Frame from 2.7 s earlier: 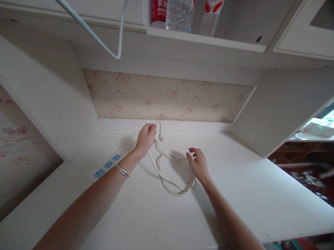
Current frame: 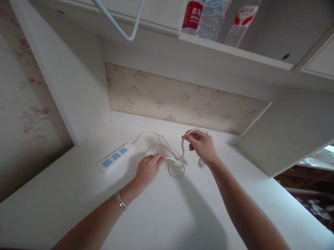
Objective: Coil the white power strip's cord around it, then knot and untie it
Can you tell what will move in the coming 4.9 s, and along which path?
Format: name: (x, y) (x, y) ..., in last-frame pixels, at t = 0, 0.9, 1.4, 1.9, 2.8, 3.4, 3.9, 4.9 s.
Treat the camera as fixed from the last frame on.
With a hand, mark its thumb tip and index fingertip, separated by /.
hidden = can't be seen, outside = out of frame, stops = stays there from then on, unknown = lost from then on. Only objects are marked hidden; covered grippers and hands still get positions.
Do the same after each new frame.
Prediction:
white power strip with cord: (115, 157) (114, 157) (114, 157) (115, 156) (115, 156) (114, 156) (114, 156) (108, 153)
left hand: (163, 159)/(163, 159) (166, 162)/(168, 158) (164, 151)/(166, 148) (163, 139)/(163, 139) (145, 124)/(145, 125) (163, 196)/(158, 201) (189, 172)/(189, 172) (118, 144)/(110, 146)
right hand: (187, 135)/(187, 136) (172, 137)/(173, 135) unknown

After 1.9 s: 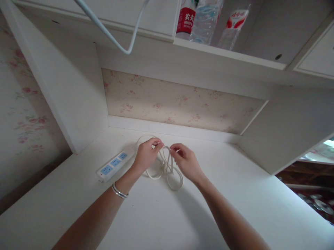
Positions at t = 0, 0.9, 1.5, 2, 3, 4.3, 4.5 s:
white power strip with cord: (115, 162) (115, 162) (114, 162) (114, 162) (108, 159) (125, 166) (127, 166)
left hand: (163, 143)/(163, 143) (145, 128)/(144, 129) (166, 201)/(161, 206) (191, 175)/(190, 175) (118, 149)/(110, 152) (133, 161)/(133, 156) (136, 161)/(135, 156)
right hand: (170, 151)/(168, 148) (221, 165)/(229, 175) (210, 146)/(208, 146) (210, 135)/(207, 135) (226, 158)/(222, 157) (205, 153)/(202, 152) (183, 157)/(181, 152)

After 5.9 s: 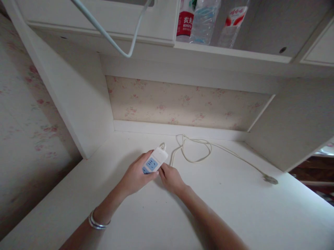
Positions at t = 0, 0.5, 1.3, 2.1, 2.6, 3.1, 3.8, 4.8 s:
white power strip with cord: (148, 167) (154, 177) (160, 194) (163, 197) (162, 187) (150, 171) (153, 171) (164, 189)
left hand: (155, 171)/(157, 152) (156, 180)/(162, 164) (169, 211)/(165, 188) (174, 213)/(170, 183) (164, 192)/(169, 168) (153, 172)/(152, 153) (154, 172)/(155, 155) (165, 198)/(168, 178)
right hand: (159, 169)/(157, 169) (161, 184)/(165, 184) (163, 187)/(170, 183) (174, 163)/(179, 174) (177, 162)/(177, 174) (166, 174)/(169, 179) (167, 180)/(174, 186) (172, 156)/(176, 169)

